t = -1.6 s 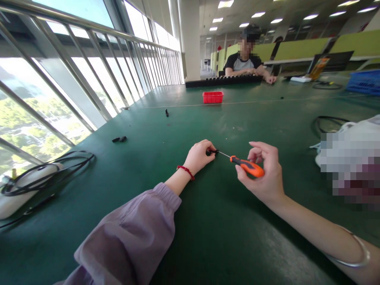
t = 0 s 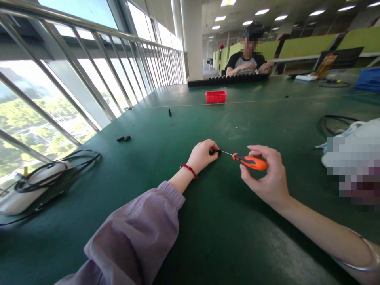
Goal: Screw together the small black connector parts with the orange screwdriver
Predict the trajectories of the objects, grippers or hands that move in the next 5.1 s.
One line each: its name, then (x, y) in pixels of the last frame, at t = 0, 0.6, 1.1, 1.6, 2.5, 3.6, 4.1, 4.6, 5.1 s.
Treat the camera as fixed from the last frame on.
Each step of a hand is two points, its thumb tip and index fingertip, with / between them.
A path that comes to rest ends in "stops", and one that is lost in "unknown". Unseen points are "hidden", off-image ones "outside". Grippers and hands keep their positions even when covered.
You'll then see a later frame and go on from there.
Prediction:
orange and black screwdriver: (246, 161) (244, 163) (245, 167) (245, 166) (245, 159) (243, 168) stops
right hand: (242, 166)/(247, 150) (240, 166)/(243, 152) (237, 168)/(240, 156) (239, 166)/(246, 148) (239, 165)/(246, 148) (237, 169)/(234, 167) (236, 170)/(233, 168) (238, 168)/(240, 154) (238, 168)/(241, 152)

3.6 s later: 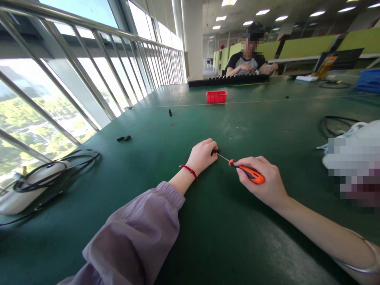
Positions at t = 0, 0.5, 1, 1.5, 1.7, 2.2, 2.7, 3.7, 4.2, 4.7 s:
orange and black screwdriver: (244, 169) (244, 169) (245, 166) (246, 168) (246, 163) (246, 168) (245, 168) (235, 163) (236, 159) (238, 165)
right hand: (239, 170)/(235, 168) (238, 171)/(235, 168) (239, 169)/(242, 154) (239, 169)/(243, 152) (240, 169)/(247, 148) (239, 168)/(243, 155) (239, 168)/(247, 151) (226, 161)/(233, 145) (230, 162)/(237, 149) (228, 162)/(232, 152)

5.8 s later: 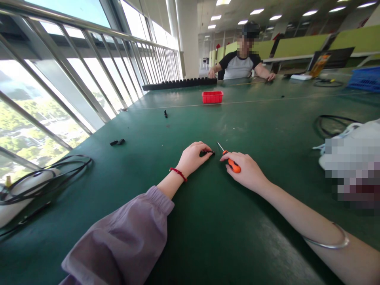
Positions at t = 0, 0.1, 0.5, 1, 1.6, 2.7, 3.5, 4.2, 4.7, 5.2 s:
small black connector: (207, 153) (206, 153) (208, 152) (209, 155) (127, 152) (122, 157) (123, 157) (122, 158) (154, 149) (215, 157)
left hand: (211, 154)/(212, 153) (211, 153)/(212, 153) (210, 150)/(210, 149) (212, 158)/(213, 158) (130, 155)/(129, 153) (121, 158)/(119, 157) (124, 158)/(120, 153) (123, 157)/(121, 157) (158, 153)/(157, 150) (222, 159)/(224, 156)
right hand: (228, 167)/(221, 163) (228, 167)/(221, 163) (227, 166)/(221, 163) (227, 167)/(221, 163) (227, 167)/(221, 163) (227, 167)/(221, 164) (227, 167)/(221, 164) (226, 167)/(221, 164) (227, 167)/(221, 164) (227, 159)/(225, 154)

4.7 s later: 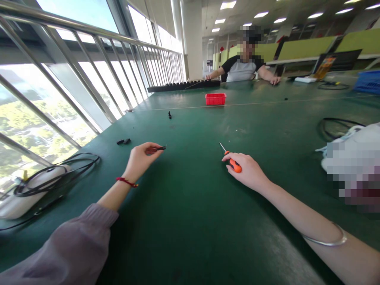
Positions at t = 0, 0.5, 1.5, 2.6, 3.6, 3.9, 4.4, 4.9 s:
orange and black screwdriver: (231, 160) (237, 155) (237, 156) (238, 162) stops
small black connector: (159, 148) (217, 157) (218, 156) (208, 151) stops
left hand: (163, 151)/(162, 149) (224, 159)/(226, 156) (225, 159)/(227, 156) (210, 152)/(212, 151) stops
right hand: (229, 167)/(223, 163) (230, 158)/(228, 154) (231, 159)/(229, 157) (233, 163)/(236, 164) (231, 161)/(239, 150) (232, 162)/(239, 148) (232, 161)/(237, 151) (231, 163)/(238, 147)

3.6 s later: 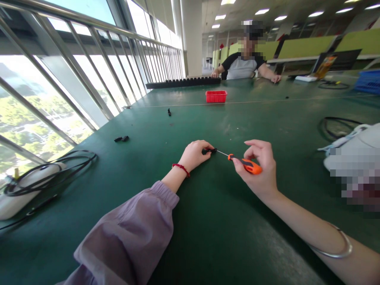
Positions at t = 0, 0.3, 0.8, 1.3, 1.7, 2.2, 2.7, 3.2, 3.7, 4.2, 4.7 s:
orange and black screwdriver: (242, 162) (241, 163) (240, 160) (239, 163) (240, 162) (239, 155) (238, 163) (240, 156) (242, 160) (238, 155) (231, 128)
right hand: (235, 160)/(242, 149) (235, 161)/(243, 147) (235, 160)/(241, 149) (234, 162)/(242, 146) (232, 161)/(239, 152) (234, 160)/(242, 145) (231, 162)/(238, 150) (235, 160)/(244, 145) (235, 159)/(239, 150) (235, 161)/(244, 144) (226, 127)/(236, 124)

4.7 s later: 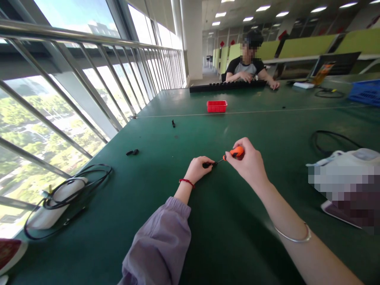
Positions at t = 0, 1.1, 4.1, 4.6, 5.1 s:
orange and black screwdriver: (231, 154) (233, 146) stops
small black connector: (210, 165) (211, 162) (219, 162) stops
right hand: (227, 153)/(235, 150) (230, 139)/(231, 140) (227, 140)/(231, 149) (227, 137)/(230, 149) (230, 136)/(233, 146)

